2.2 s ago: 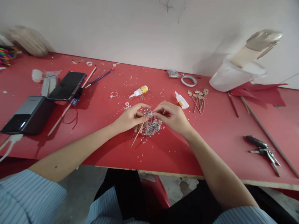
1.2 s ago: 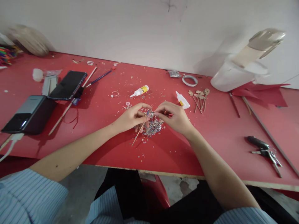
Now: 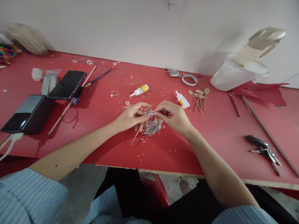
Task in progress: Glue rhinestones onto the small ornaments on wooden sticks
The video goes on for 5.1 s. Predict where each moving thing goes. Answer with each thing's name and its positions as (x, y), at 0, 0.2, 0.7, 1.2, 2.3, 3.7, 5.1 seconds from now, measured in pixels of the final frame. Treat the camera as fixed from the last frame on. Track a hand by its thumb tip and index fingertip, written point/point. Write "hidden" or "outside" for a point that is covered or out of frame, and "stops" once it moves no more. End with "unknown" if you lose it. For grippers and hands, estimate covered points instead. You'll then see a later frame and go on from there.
left hand: (151, 117)/(151, 109) (151, 117)/(152, 109) (151, 117)/(152, 109) (151, 117)/(152, 109) (150, 117)/(151, 109) (149, 118)/(154, 112) (148, 116)/(148, 119)

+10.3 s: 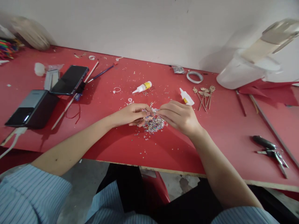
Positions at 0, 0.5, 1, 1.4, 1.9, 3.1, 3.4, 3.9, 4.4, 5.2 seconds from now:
right hand: (162, 114)/(157, 114) (162, 114)/(157, 114) (160, 112)/(158, 111) (158, 111)/(157, 112) (157, 109)/(157, 111) (156, 109)/(156, 111) (157, 108)/(157, 110) (155, 112)/(156, 114) stops

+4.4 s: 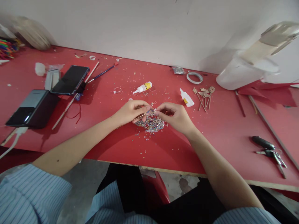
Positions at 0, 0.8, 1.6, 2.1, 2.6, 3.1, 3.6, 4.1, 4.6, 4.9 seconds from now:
left hand: (151, 108)/(151, 112) (151, 108)/(151, 113) (151, 109)/(154, 103) (152, 111)/(154, 106) stops

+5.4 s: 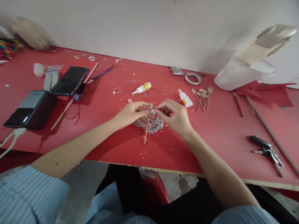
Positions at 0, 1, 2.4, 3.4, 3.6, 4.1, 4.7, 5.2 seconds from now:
left hand: (151, 111)/(153, 108) (151, 112)/(154, 109) (147, 112)/(153, 113) (151, 112)/(151, 115) (150, 111)/(152, 115) (152, 113)/(151, 115) (151, 111)/(149, 113) (151, 109)/(150, 111)
right hand: (157, 110)/(157, 112) (157, 110)/(155, 112) (157, 111)/(156, 113) (159, 115)/(155, 115) (159, 115)/(154, 115) (160, 115)/(154, 114) (160, 114)/(155, 113) (157, 109)/(157, 111)

